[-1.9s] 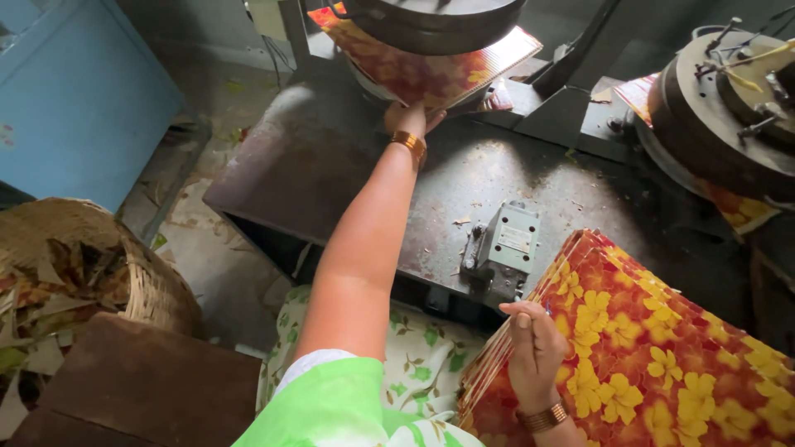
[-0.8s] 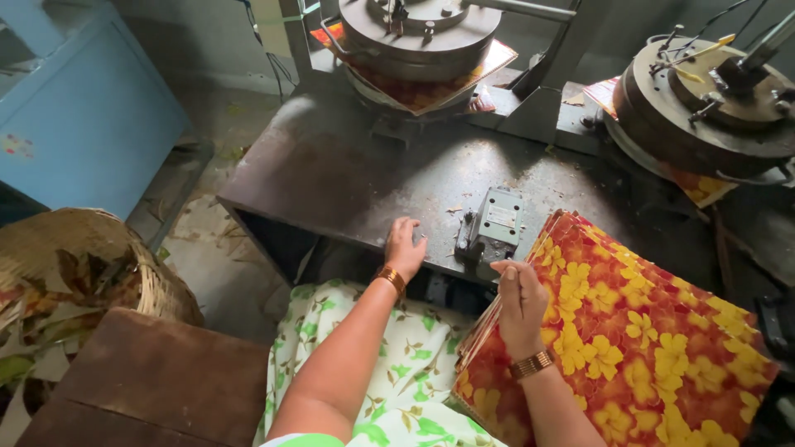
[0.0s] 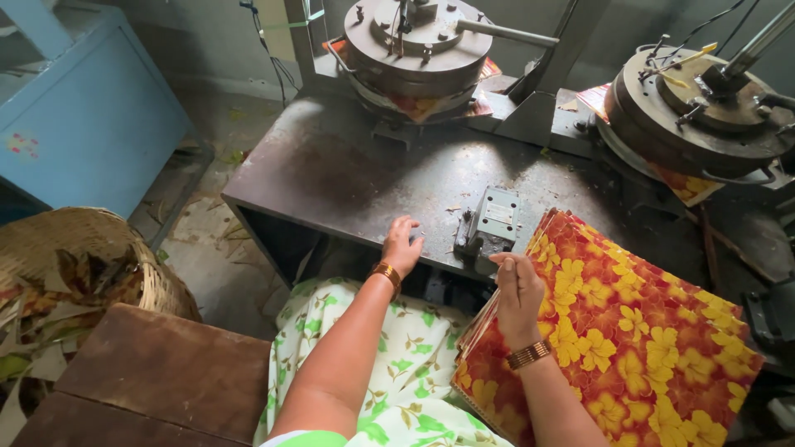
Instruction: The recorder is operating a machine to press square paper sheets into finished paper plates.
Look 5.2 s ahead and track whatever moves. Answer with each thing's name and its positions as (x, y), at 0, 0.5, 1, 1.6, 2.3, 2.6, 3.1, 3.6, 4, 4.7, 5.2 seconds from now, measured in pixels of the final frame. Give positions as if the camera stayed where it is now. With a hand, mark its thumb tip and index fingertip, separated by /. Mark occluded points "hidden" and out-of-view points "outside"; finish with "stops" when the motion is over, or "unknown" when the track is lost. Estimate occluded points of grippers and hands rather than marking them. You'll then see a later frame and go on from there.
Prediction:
red floral paper sheet / plate: (686, 185) (686, 185) (686, 185) (686, 185) (686, 185) (686, 185) (686, 185) (686, 185) (686, 185) (686, 185) (669, 124)
curved floral paper offcut: hidden hidden hidden hidden hidden hidden hidden hidden (707, 186) (520, 191) (530, 199)
black-knobbed valve lever: (503, 258) (493, 261) (544, 247) stops
left hand: (421, 239)/(417, 224) (412, 220)/(412, 211) (425, 216)/(419, 206) (422, 222)/(418, 210) (422, 222)/(416, 209) (423, 222)/(417, 210) (423, 223)/(416, 210) (425, 222)/(417, 210) (432, 217)/(424, 206) (436, 215)/(428, 205) (434, 222)/(426, 212)
right hand: (507, 260)/(494, 259) (495, 266)/(487, 258) outside outside outside outside outside outside (662, 226)/(683, 208) (568, 177)/(579, 150) (647, 157)/(649, 158)

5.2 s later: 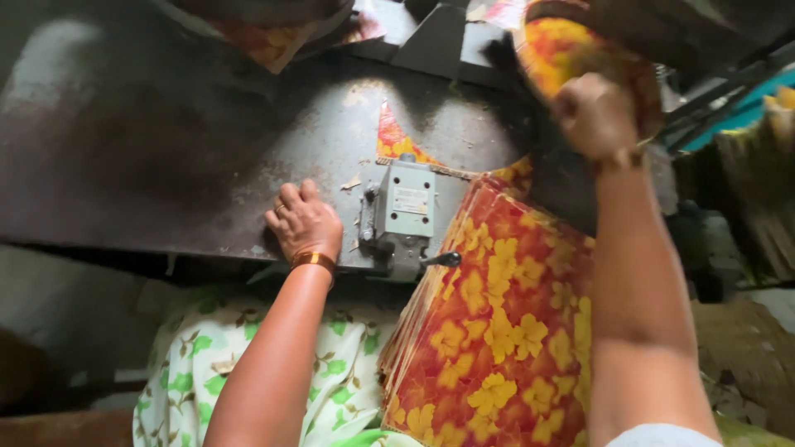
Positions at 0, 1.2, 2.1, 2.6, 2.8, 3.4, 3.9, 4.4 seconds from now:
red floral paper sheet / plate: (515, 333) (515, 333) (610, 335) (626, 203) (615, 117) (611, 104) (599, 100) (594, 95)
left hand: (323, 204)/(311, 193) (407, 397)/(402, 385) (473, 395)/(470, 345) (379, 208)/(355, 163) (359, 226)/(312, 180) stops
right hand: (559, 106)/(561, 107) outside outside (686, 325)/(703, 295) (662, 191)/(686, 168) (622, 120)/(637, 115) (626, 119)/(647, 111) unknown

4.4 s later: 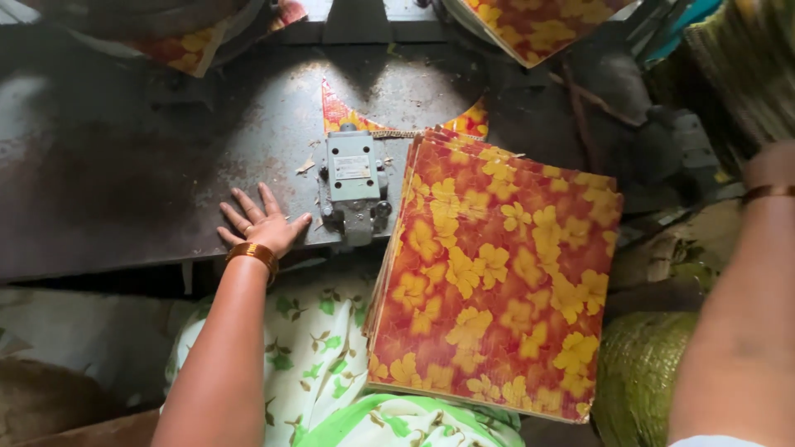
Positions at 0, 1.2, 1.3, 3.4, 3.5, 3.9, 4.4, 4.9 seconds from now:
curved floral paper offcut: hidden hidden hidden hidden hidden hidden (228, 46) outside
black-knobbed valve lever: (381, 210) (381, 210) (381, 210) (381, 210) (381, 210) (387, 163) (393, 157) hidden
left hand: (312, 217)/(259, 182) (310, 211)/(258, 177) (310, 211)/(258, 178) (317, 213)/(266, 183) (316, 214)/(265, 183) (292, 162)/(264, 150) (220, 74)/(222, 67) outside

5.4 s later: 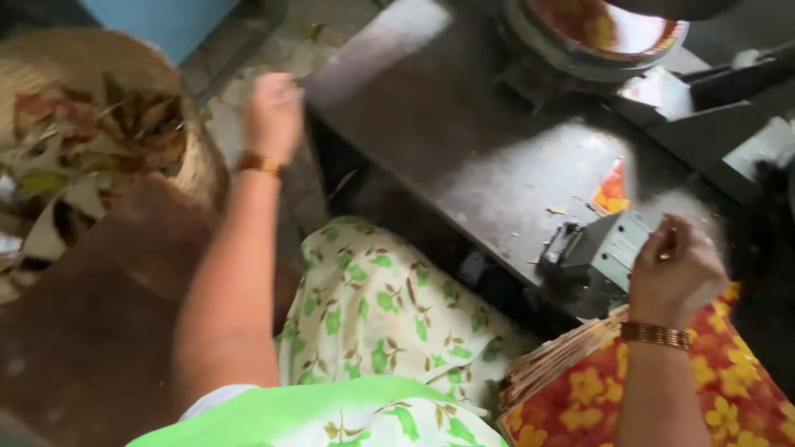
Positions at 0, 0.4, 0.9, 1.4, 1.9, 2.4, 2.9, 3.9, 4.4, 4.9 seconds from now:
red floral paper sheet / plate: (602, 25) (629, 0) (618, 21) (597, 19) (687, 240) outside hidden hidden hidden hidden
red floral paper sheet / plate: (696, 385) (696, 385) (696, 385) (696, 385) (696, 385) (696, 385) (696, 385) outside (651, 340) (602, 92)
left hand: (286, 93)/(281, 80) (602, 86)/(628, 20) (563, 101)/(582, 66) (587, 80)/(583, 72) (591, 266)/(615, 262) (547, 391)/(575, 371) (522, 403)/(543, 376) (561, 442)/(575, 401) (471, 262)/(480, 232) (486, 75)/(491, 70)
right hand: (666, 241)/(663, 229) (675, 226)/(675, 222) (662, 232)/(675, 218) (593, 400)/(593, 378) (707, 364)/(771, 336) outside outside outside outside (684, 382)/(680, 370)

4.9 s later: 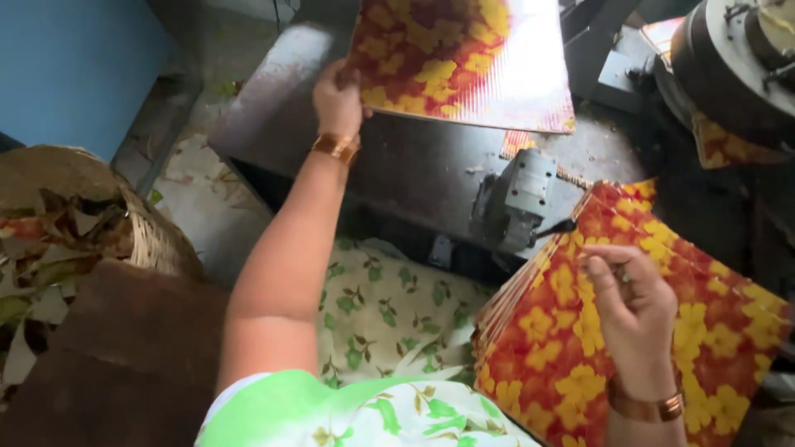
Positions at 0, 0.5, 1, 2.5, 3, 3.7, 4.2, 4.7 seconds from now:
red floral paper sheet / plate: (460, 43) (453, 3) (450, 5) (437, 21) stops
black-knobbed valve lever: (556, 228) (549, 216) (529, 236) (531, 243) (532, 241) (536, 228) (551, 201) (551, 201)
left hand: (353, 66)/(357, 60) (398, 23)/(376, 6) (411, 28)/(385, 13) unknown
right hand: (598, 259)/(594, 251) (576, 199)/(562, 193) (525, 242)/(514, 253) (534, 241)/(518, 253) (534, 240)/(522, 248) (544, 233)/(543, 228) outside outside

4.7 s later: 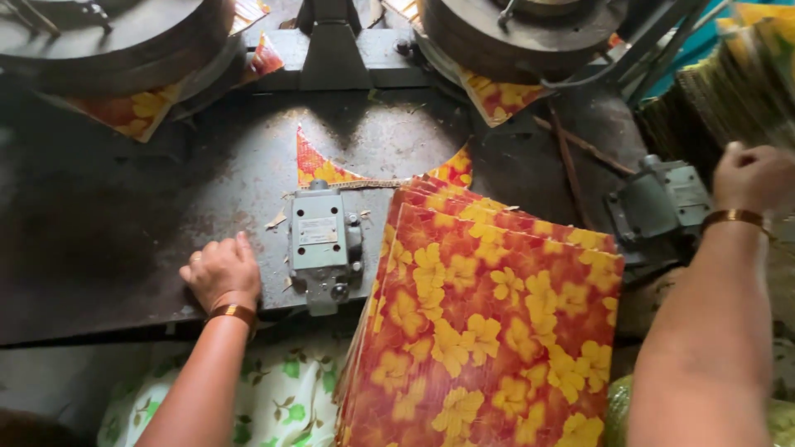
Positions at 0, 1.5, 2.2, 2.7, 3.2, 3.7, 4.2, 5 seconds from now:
red floral paper sheet / plate: (499, 97) (499, 97) (499, 97) (499, 97) (499, 97) (476, 7) (477, 14) (502, 134)
curved floral paper offcut: hidden (493, 93) (493, 93) (453, 71) (150, 125) (151, 190) stops
black-knobbed valve lever: (745, 180) (741, 164) hidden hidden hidden hidden hidden hidden
left hand: (241, 236)/(234, 251) (246, 228)/(241, 245) (246, 220)/(241, 236) (247, 215)/(244, 229) (252, 210)/(250, 223) (254, 215)/(249, 229) (260, 215)/(254, 228) (259, 207)/(253, 224)
right hand: (744, 145)/(739, 165) (727, 139)/(730, 152) (558, 133)/(565, 132) (443, 143)/(470, 119) (214, 200)/(193, 129) (464, 46)/(489, 13) (476, 64)/(495, 29) (540, 228)/(521, 209)

